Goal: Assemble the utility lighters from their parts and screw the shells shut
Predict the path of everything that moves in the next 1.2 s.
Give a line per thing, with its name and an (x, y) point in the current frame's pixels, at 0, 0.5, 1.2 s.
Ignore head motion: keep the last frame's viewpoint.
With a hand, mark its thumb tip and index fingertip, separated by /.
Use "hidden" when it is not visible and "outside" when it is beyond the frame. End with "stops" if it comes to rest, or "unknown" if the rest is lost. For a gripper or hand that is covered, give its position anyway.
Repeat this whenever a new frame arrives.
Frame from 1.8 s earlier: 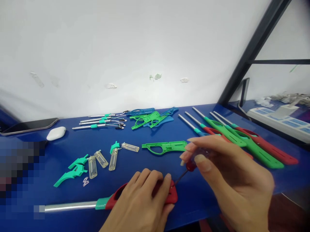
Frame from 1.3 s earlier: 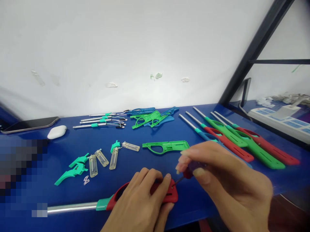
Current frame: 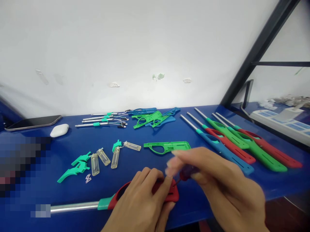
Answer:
right hand: (189, 179)/(176, 159) (182, 180)/(175, 168) (186, 179)/(178, 162)

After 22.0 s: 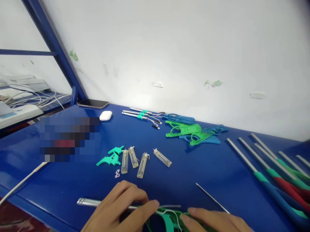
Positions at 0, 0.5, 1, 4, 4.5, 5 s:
clear fuel tank: (125, 162) (125, 162) (125, 162) hidden (168, 185) (169, 186)
small pink valve lever: (117, 176) (117, 176) (117, 176) (152, 173) (159, 181) (159, 184)

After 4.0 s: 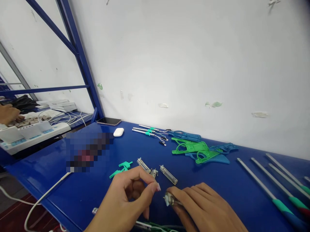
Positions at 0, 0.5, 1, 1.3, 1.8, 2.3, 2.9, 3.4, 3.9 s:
clear fuel tank: hidden (174, 202) (175, 204) (175, 208) (174, 216) (173, 224) (174, 221) (178, 213) (177, 221)
small pink valve lever: (158, 187) (164, 194) (165, 198) (166, 205) (166, 217) (165, 223) (168, 220) (171, 211) (172, 219)
left hand: (160, 180)/(155, 194) (167, 185)/(160, 200) (167, 188)/(164, 201) (167, 197)/(163, 213) (169, 204)/(162, 221) (176, 213)/outside (174, 204)/outside (176, 199)/(164, 221) (179, 207)/outside

